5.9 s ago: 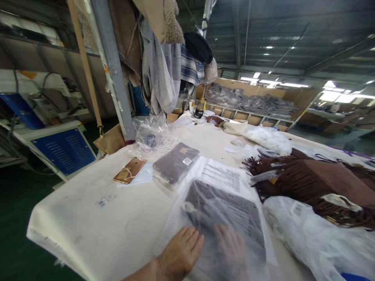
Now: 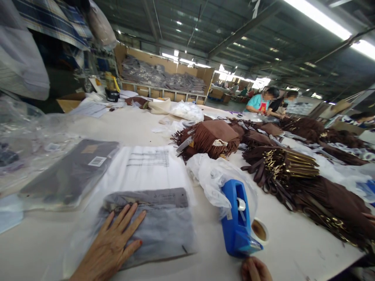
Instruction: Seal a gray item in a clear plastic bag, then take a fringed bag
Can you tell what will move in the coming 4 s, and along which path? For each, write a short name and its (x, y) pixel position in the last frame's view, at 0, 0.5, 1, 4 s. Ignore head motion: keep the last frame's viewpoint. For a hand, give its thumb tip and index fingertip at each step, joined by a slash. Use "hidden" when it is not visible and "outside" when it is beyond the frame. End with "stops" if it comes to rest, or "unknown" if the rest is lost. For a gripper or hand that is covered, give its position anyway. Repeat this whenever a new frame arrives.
gray flat pouch: (146, 225) (146, 226) (145, 225) (138, 219)
clear plastic bag: (144, 230) (142, 234) (142, 231) (136, 225)
left hand: (139, 239)/(145, 213) (140, 240)/(144, 213) (141, 242)/(143, 212) (116, 246)/(102, 218)

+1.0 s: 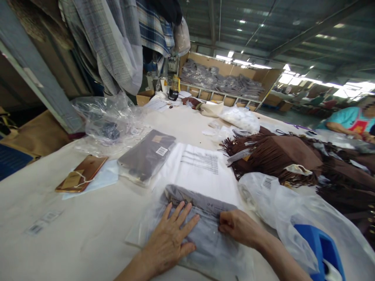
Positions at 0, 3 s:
left hand: (192, 246)/(199, 217) (172, 237)/(163, 205)
right hand: (224, 226)/(226, 232) (188, 247)/(193, 257)

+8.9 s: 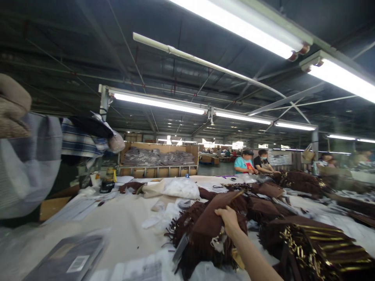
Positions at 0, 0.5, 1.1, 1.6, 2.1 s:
brown fringed bag: (212, 219) outside hidden hidden outside
right hand: (217, 202)/(216, 205) outside unknown

